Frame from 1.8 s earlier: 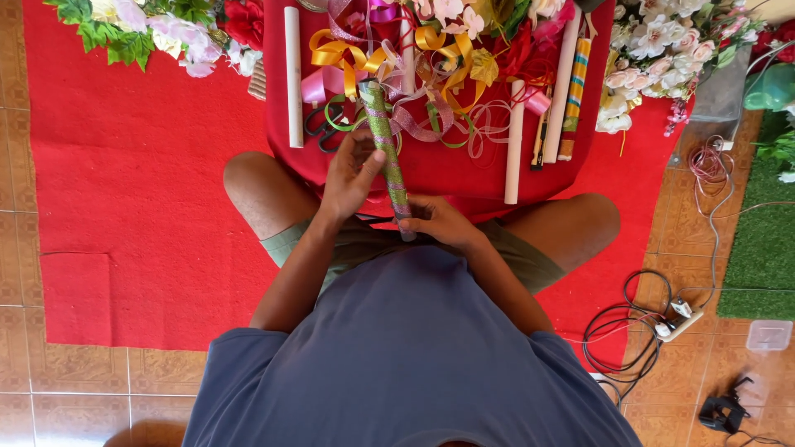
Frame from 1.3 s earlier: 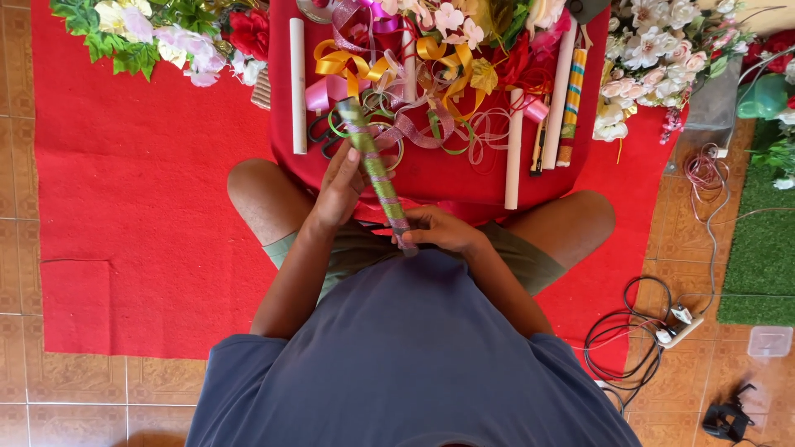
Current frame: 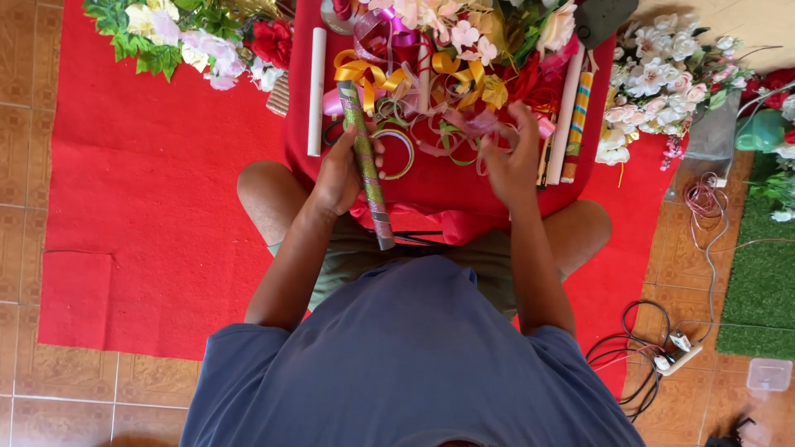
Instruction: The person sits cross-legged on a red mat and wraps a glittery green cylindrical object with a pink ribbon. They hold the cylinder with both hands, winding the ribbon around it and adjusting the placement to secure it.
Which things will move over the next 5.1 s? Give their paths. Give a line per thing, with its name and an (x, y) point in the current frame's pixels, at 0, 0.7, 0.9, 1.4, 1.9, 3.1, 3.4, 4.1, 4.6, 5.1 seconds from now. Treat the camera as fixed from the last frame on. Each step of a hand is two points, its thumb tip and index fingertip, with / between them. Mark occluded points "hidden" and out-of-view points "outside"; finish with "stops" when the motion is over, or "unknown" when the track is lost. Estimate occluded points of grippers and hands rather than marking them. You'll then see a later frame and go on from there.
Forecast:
glittery green cylinder wrapped with pink ribbon: (366, 164) (410, 173) (409, 155) (384, 141) (388, 143) (390, 131) (380, 134) (370, 146) (368, 149) (367, 161)
left hand: (352, 127)/(375, 126) (394, 149)/(405, 137) (358, 143)/(371, 130) (320, 156)/(328, 150) (361, 162)/(361, 151) (386, 160)/(385, 138) (399, 169)/(391, 139) (410, 177)/(398, 143) (409, 178)/(399, 145) (413, 189)/(403, 152)
right hand: (487, 141)/(513, 110) (417, 210)/(414, 192) (428, 193)/(424, 176) (406, 172)/(411, 147) (430, 176)/(437, 165) (445, 193)/(441, 175) (439, 198)/(439, 176) (434, 203)/(436, 180) (429, 203)/(437, 179) (438, 192)/(436, 175)

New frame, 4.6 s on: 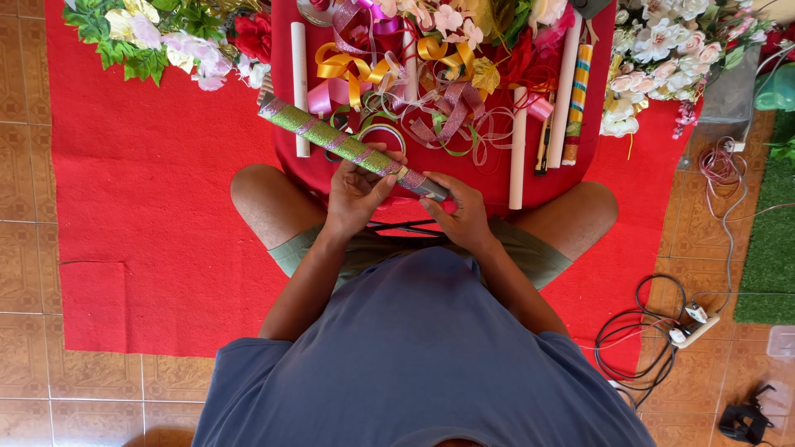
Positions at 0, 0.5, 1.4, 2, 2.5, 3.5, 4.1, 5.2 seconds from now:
glittery green cylinder wrapped with pink ribbon: (354, 150) (353, 165) (362, 157) (362, 152) (355, 154) (353, 155) (301, 145) (320, 152)
left hand: (398, 179)/(385, 144) (403, 190)/(389, 152) (401, 196)/(391, 157) (399, 190)/(389, 154) (398, 189)/(386, 150) (399, 189)/(384, 151) (351, 165)/(330, 135) (368, 175)/(349, 145)
right hand: (422, 201)/(429, 175) (430, 191)/(425, 174) (412, 188)/(410, 183) (421, 185)/(421, 176) (415, 190)/(420, 177) (404, 181)/(410, 172) (425, 176)/(427, 163) (418, 178)/(420, 176)

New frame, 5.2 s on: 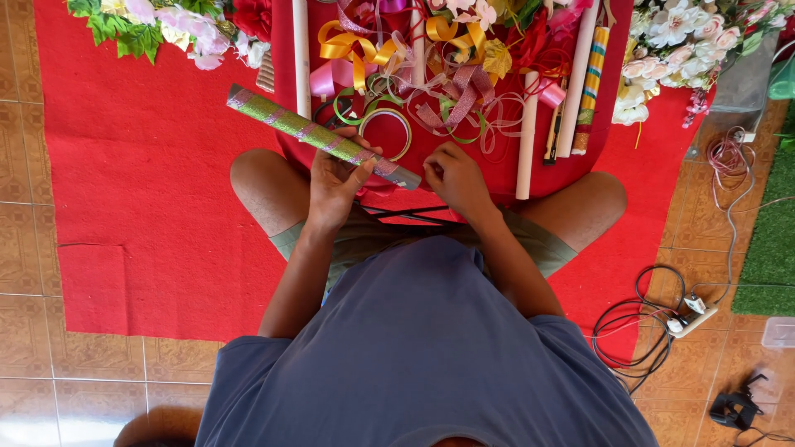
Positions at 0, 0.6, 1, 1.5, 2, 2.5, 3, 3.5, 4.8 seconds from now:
glittery green cylinder wrapped with pink ribbon: (324, 139) (349, 152) (350, 151) (351, 151) (356, 150) (349, 149) (348, 145) (359, 145) (359, 147)
left hand: (374, 163)/(354, 132) (410, 180)/(388, 142) (410, 180)/(388, 142) (411, 180)/(390, 144) (411, 182)/(393, 144) (405, 178)/(388, 140) (405, 174)/(387, 136) (415, 177)/(400, 138) (412, 175)/(397, 140)
right hand: (424, 167)/(426, 164) (415, 174)/(416, 169) (414, 172)/(416, 166) (412, 170)/(416, 160) (415, 168)/(419, 161) (423, 174)/(424, 157) (409, 183)/(409, 167) (418, 183)/(425, 164) (413, 175)/(414, 169)

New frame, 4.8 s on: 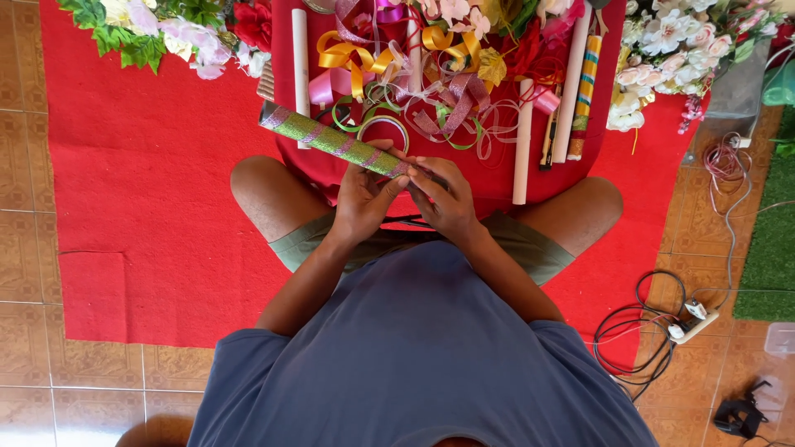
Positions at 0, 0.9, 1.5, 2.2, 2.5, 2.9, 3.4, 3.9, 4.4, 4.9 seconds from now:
glittery green cylinder wrapped with pink ribbon: (353, 150) (342, 148) (350, 148) (350, 150) (354, 136) (376, 132) (364, 136) (359, 139) stops
left hand: (406, 178)/(390, 143) (400, 184)/(386, 137) (407, 175)/(402, 151) (406, 173)/(401, 153) (405, 175)/(400, 146) (357, 149)/(362, 121) (412, 171)/(402, 142) (408, 170)/(399, 144) (404, 181)/(395, 140) (404, 179)/(396, 139)
right hand: (407, 178)/(407, 171) (422, 185)/(416, 169) (421, 184)/(419, 167) (418, 185)/(420, 166) (428, 176)/(419, 168) (445, 170)/(426, 174) (433, 175)/(423, 173) (422, 182)/(419, 174) stops

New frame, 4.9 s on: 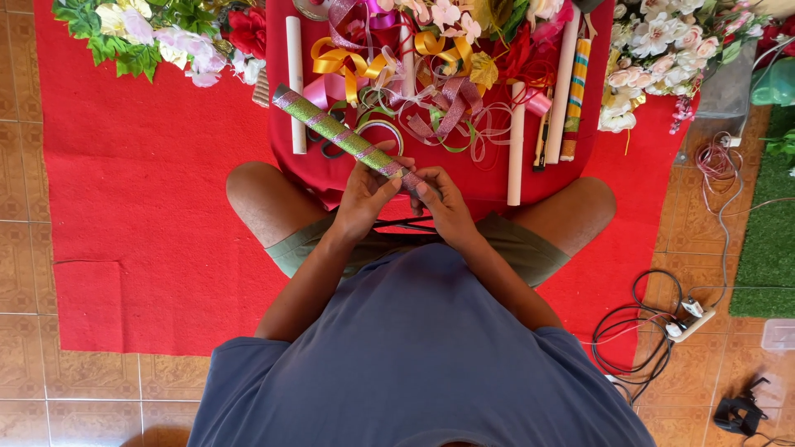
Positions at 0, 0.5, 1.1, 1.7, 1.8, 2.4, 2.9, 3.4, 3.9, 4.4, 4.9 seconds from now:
glittery green cylinder wrapped with pink ribbon: (353, 144) (378, 146) (367, 141) (374, 150) (375, 154) (415, 173) (425, 178) (420, 179) (355, 122) (348, 122) (357, 126)
left hand: (400, 183)/(392, 144) (386, 157)/(394, 133) (373, 154)/(383, 134) (374, 157)/(387, 135) (375, 159)/(388, 138) (412, 204)/(413, 177) (420, 206)/(414, 175) (418, 205)/(413, 175) (352, 118)/(363, 108) (345, 122)/(354, 103) (363, 139)/(369, 117)
right hand: (421, 185)/(415, 177) (434, 190)/(424, 187) (412, 191)/(401, 188) (402, 196)/(390, 213) (408, 194)/(387, 200) (442, 145)/(438, 114) (456, 138)/(447, 131) (466, 136)/(460, 113) (423, 176)/(401, 173) (414, 183)/(394, 175) (418, 187)/(398, 201)

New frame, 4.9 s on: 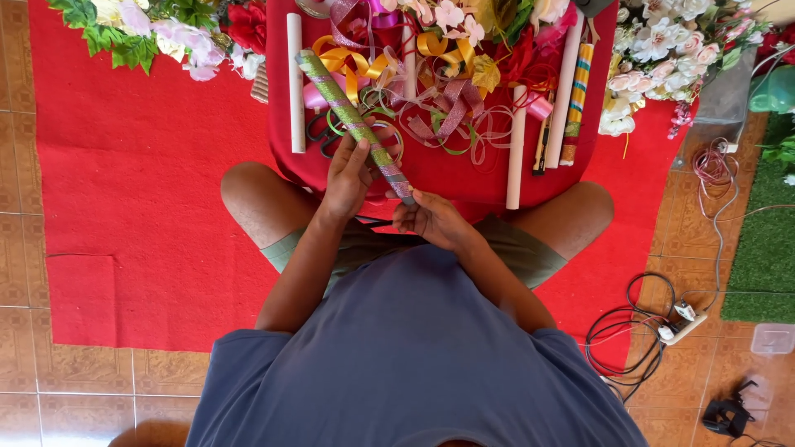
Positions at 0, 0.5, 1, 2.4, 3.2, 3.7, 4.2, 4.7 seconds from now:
glittery green cylinder wrapped with pink ribbon: (358, 128) (355, 139) (355, 148) (376, 136) stops
left hand: (364, 141)/(370, 119) (362, 154)/(371, 126) (388, 180)/(383, 133) (378, 160)/(382, 140) (359, 136)/(356, 121) (279, 168)/(303, 151) (263, 160)/(298, 138) (291, 180)/(299, 142)
right hand: (418, 190)/(398, 204) (391, 210)/(418, 171) (407, 197)/(422, 171) (420, 194)/(422, 176) (409, 200)/(405, 183) (406, 183)/(403, 169) (429, 189)/(432, 162) (431, 124)/(424, 112)

